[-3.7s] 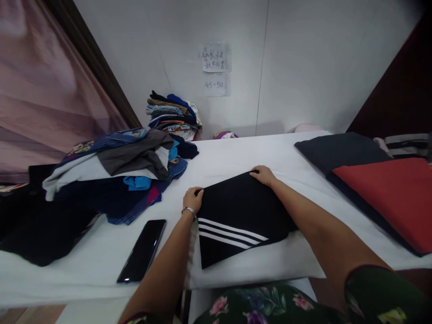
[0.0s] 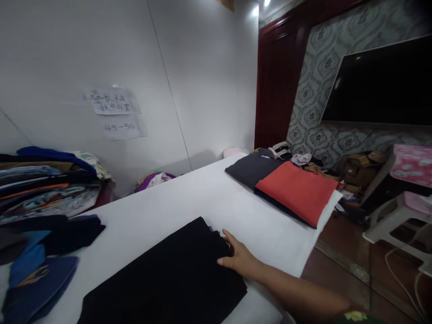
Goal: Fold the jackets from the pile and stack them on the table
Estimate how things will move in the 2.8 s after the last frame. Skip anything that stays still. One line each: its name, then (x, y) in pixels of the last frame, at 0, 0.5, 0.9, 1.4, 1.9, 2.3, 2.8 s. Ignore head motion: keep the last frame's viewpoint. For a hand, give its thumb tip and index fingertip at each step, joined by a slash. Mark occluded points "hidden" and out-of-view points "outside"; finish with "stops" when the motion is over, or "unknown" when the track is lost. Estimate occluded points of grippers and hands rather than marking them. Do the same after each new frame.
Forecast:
black jacket with white stripes: (169, 283) (169, 280) (165, 305) (171, 303) (179, 301) (178, 305) (183, 292)
right hand: (218, 267)/(223, 226) (221, 262)/(218, 236) (230, 263)/(226, 234) (238, 309)/(219, 300) (243, 296)/(224, 307) outside/(193, 315) outside

